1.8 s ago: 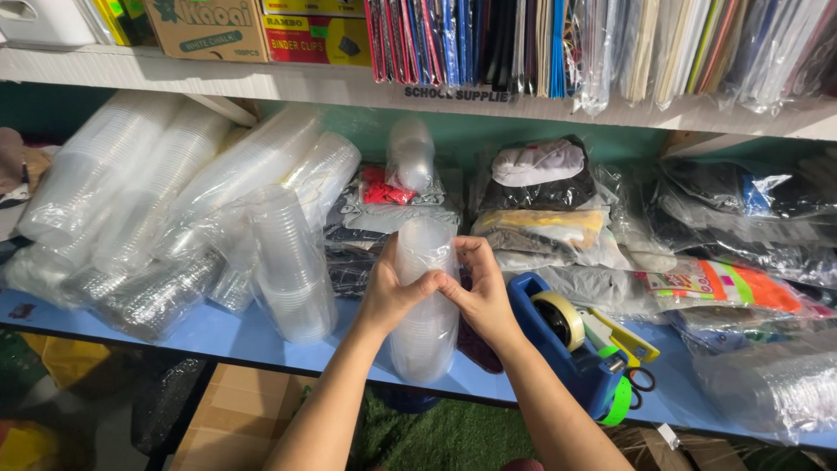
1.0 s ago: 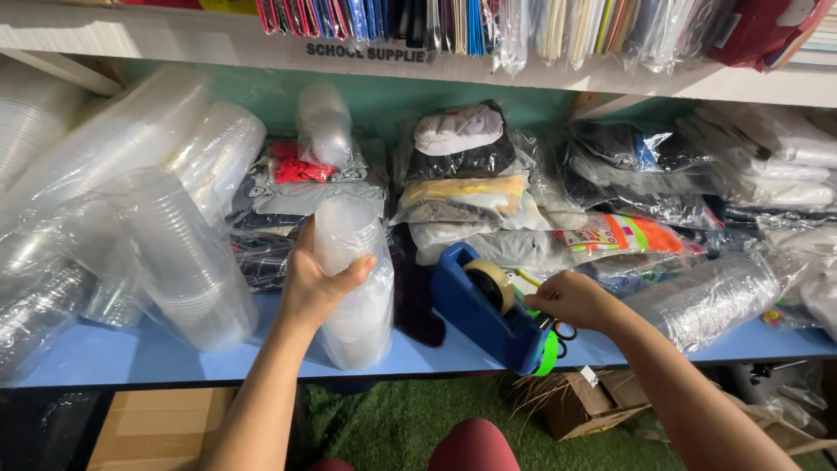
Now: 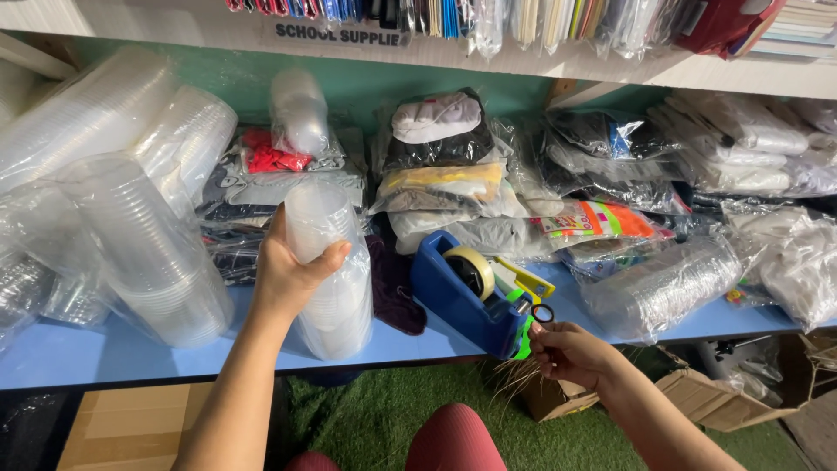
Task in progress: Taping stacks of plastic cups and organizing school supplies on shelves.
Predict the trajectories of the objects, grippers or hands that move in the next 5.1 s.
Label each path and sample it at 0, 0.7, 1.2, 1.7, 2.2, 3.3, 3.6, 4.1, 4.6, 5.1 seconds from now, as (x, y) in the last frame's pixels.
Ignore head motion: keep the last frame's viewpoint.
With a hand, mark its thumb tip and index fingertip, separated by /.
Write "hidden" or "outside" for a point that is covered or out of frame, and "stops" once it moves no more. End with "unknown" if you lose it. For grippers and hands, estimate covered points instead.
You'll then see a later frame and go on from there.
bagged stack of clear plastic cups: (330, 270) (323, 274) (312, 274) (305, 278) (292, 277) (309, 278) (292, 284) (296, 286) (297, 285) (303, 282)
left hand: (345, 250)/(323, 201) (348, 249)/(320, 200) (351, 245)/(310, 196) (351, 240)/(307, 192) (351, 248)/(308, 194) (339, 237)/(290, 198) stops
right hand: (534, 329)/(536, 338) (537, 335)/(534, 338) (514, 338)/(515, 349) (331, 259)/(354, 250) (333, 247)/(355, 242) (348, 250)/(348, 255) (311, 250)/(333, 245) (316, 244)/(347, 236) (320, 242)/(347, 233) (334, 237)/(352, 198)

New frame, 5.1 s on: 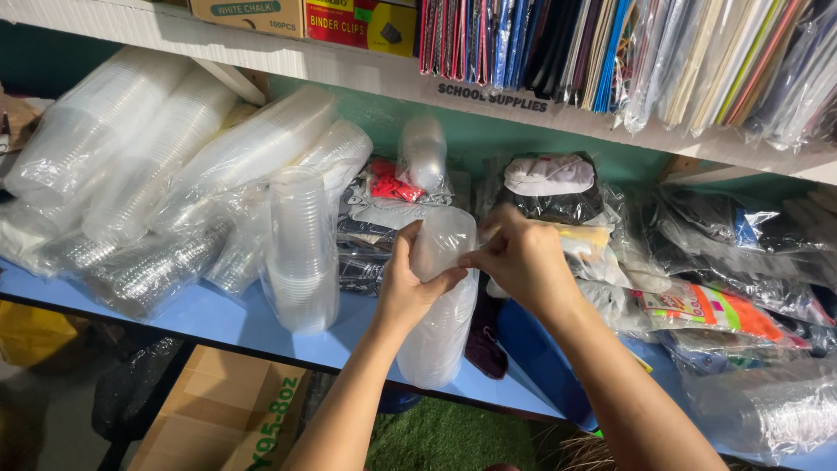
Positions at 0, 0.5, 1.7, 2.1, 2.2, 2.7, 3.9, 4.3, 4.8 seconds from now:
bagged stack of clear plastic cups: (438, 297) (444, 297) (472, 446) (456, 419) (447, 390) (404, 156) (419, 150) stops
bagged stack of clear plastic cups: (302, 251) (302, 251) (302, 251) (302, 251) (302, 251) (302, 251) (315, 247) (390, 266) (428, 285)
left hand: (471, 274)/(430, 223) (443, 271)/(432, 229) (306, 406)/(398, 343) outside/(400, 432) (418, 452)/(404, 397) (426, 206)/(367, 180) (340, 264)/(253, 211) (400, 291)/(350, 220) (445, 310)/(375, 220)
right hand: (463, 264)/(486, 234) (475, 258)/(460, 234) (462, 438)/(506, 409) (472, 401)/(481, 382) (466, 386)/(480, 348) (442, 373)/(445, 354) (446, 377)/(463, 332) (606, 348)/(626, 314) (503, 275)/(532, 211)

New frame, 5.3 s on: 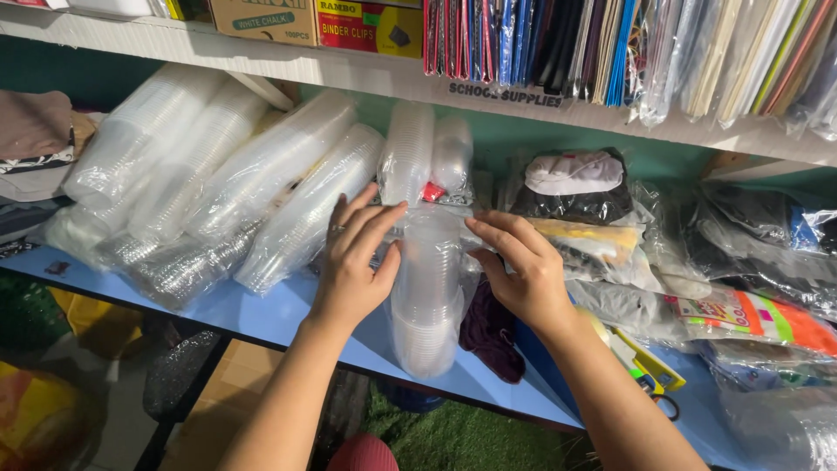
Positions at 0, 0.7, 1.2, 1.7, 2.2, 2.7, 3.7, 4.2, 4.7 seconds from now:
bagged stack of clear plastic cups: (428, 290) (428, 293) (430, 286) (432, 286) (433, 285) (432, 288) (472, 267) (459, 290) (429, 292)
left hand: (398, 240)/(408, 206) (398, 232)/(403, 236) (427, 271)/(409, 226) (428, 276)/(410, 229) (430, 276)/(413, 232) (436, 298)/(402, 224) (447, 346)/(438, 247) (461, 334)/(401, 240) (461, 280)/(422, 199)
right hand: (471, 244)/(466, 221) (462, 254)/(466, 259) (408, 302)/(468, 247) (415, 298)/(471, 249) (415, 299)/(470, 252) (402, 315)/(484, 222) (479, 235)/(510, 203) (432, 275)/(496, 238) (415, 312)/(456, 247)

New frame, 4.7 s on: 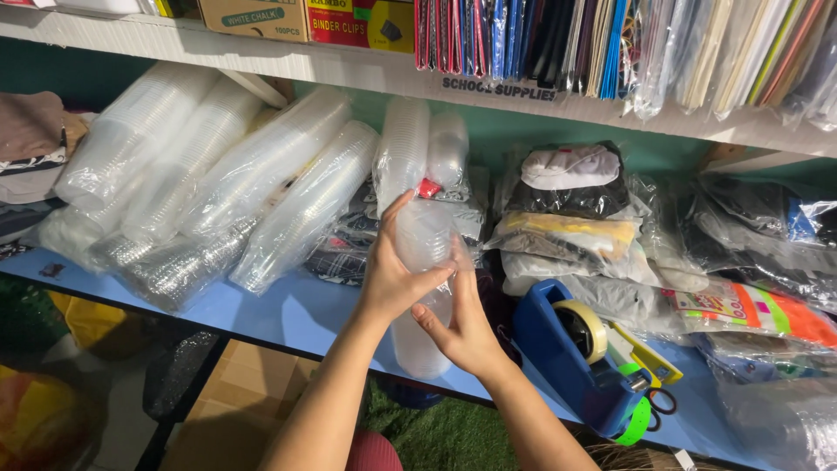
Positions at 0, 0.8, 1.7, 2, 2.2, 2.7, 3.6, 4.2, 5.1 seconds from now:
left hand: (456, 275)/(416, 195) (454, 277)/(422, 195) (454, 276)/(432, 208) (451, 272)/(428, 207) (452, 272)/(428, 206) (473, 272)/(432, 203) (439, 273)/(450, 201) (417, 225)/(426, 221) (470, 260)/(452, 216)
right hand: (411, 308)/(451, 242) (468, 253)/(448, 239) (462, 261)/(457, 270) (460, 266)/(452, 274) (457, 269)/(452, 272) (474, 261)/(472, 252) (453, 280)/(462, 243) (467, 267)/(458, 227) (458, 264)/(463, 235)

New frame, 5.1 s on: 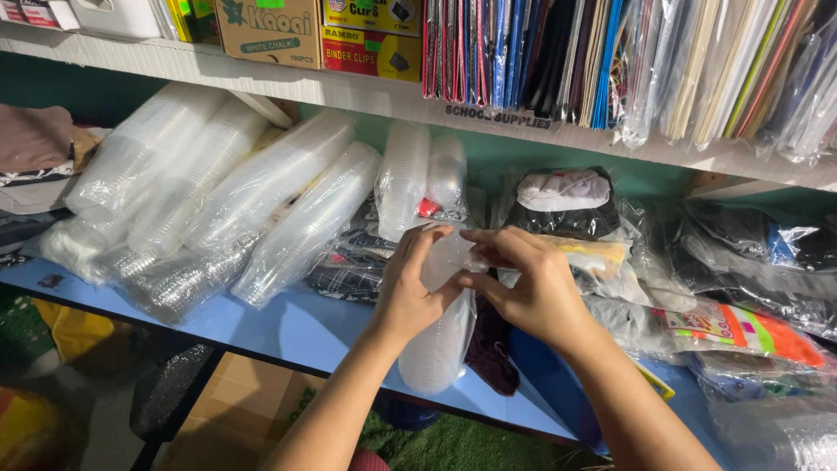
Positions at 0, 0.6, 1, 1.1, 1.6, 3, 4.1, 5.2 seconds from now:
right hand: (461, 275)/(466, 248) (469, 282)/(468, 278) (465, 302)/(476, 279) (460, 293)/(470, 280) (459, 285)/(462, 284) (473, 259)/(473, 260) (471, 263)/(472, 275) (459, 273)/(462, 286)

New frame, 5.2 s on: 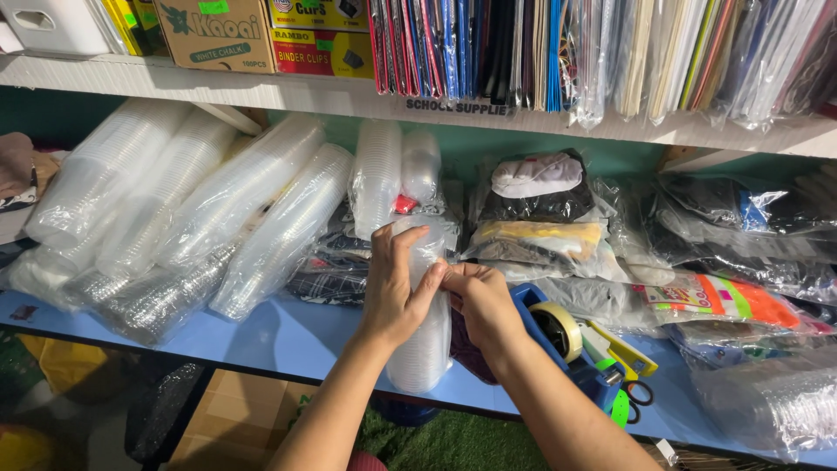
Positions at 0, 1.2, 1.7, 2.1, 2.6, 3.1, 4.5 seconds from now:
left hand: (443, 266)/(429, 230) (445, 271)/(396, 217) (447, 275)/(400, 220) (446, 275)/(401, 220) (444, 270)/(399, 214) (444, 275)/(393, 204) (447, 281)/(402, 211)
right hand: (432, 268)/(436, 281) (593, 363)/(605, 369) (624, 379)/(636, 392) (632, 401)/(631, 422) (591, 415)/(595, 430) (425, 282)/(442, 279) (437, 259)/(439, 239)

